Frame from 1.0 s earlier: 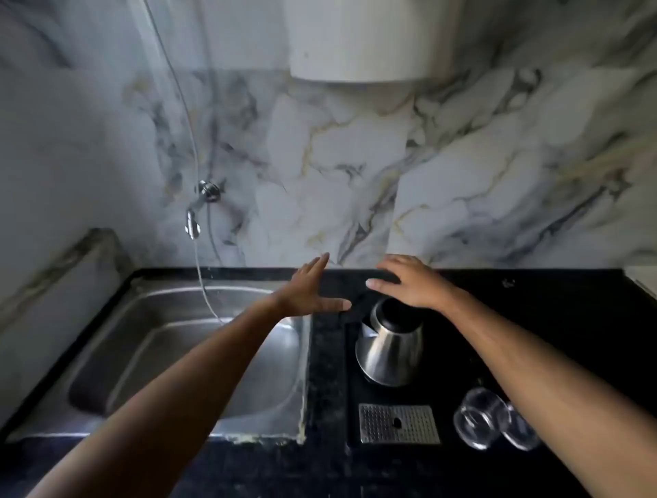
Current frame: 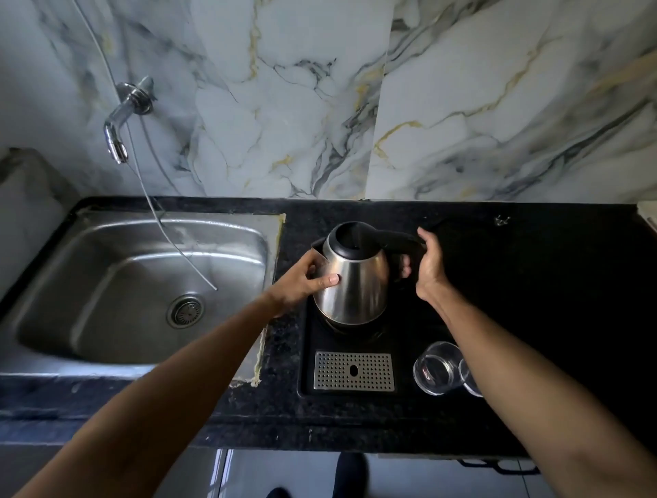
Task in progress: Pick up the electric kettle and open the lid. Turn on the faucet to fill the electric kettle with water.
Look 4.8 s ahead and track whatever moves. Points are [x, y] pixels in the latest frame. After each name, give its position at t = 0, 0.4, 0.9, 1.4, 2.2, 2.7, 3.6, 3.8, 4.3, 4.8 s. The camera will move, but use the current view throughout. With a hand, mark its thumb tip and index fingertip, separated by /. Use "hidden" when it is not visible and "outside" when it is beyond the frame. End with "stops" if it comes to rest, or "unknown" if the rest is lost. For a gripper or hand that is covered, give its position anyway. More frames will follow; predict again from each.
stainless steel electric kettle: [354, 275] [283, 229] [188, 231] [160, 238] [148, 209] stops
left hand: [338, 283]/[326, 272] [276, 218]/[250, 174] [194, 218]/[178, 189] [179, 199]/[166, 146] [125, 148]/[114, 145] [119, 138]/[115, 147] [59, 100]/[105, 135] [58, 100]/[105, 135] [94, 123]/[107, 137] [111, 150]/[111, 143]
right hand: [416, 229]/[401, 253] [345, 187]/[335, 205] [248, 190]/[241, 208] [219, 201]/[206, 209] [198, 185]/[190, 193] [193, 182]/[184, 192] stops

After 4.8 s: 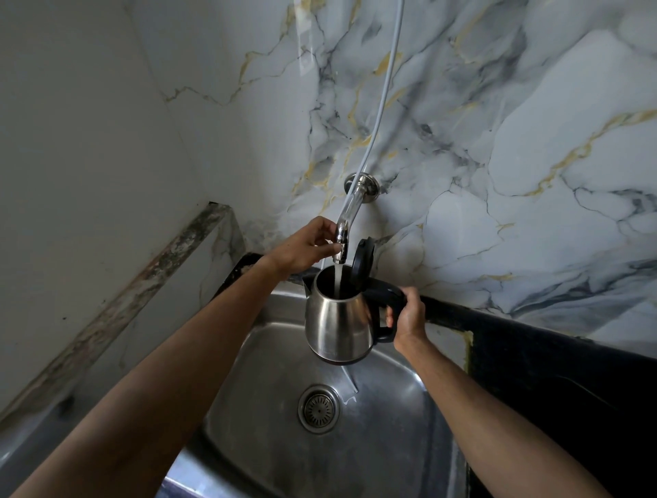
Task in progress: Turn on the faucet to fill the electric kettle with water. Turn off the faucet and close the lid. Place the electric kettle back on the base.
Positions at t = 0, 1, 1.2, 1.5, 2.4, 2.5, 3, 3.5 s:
stainless steel electric kettle: [342, 316] [375, 352] [400, 373] [450, 409] outside outside outside outside
left hand: [336, 250]/[333, 238] [380, 296]/[387, 275] [388, 326]/[394, 315] [435, 358]/[452, 351] [629, 489]/outside [618, 493]/outside outside [647, 497]/outside
right hand: [396, 290]/[386, 302] [437, 322]/[429, 336] [471, 341]/[459, 356] [538, 372]/[521, 389] outside outside outside outside

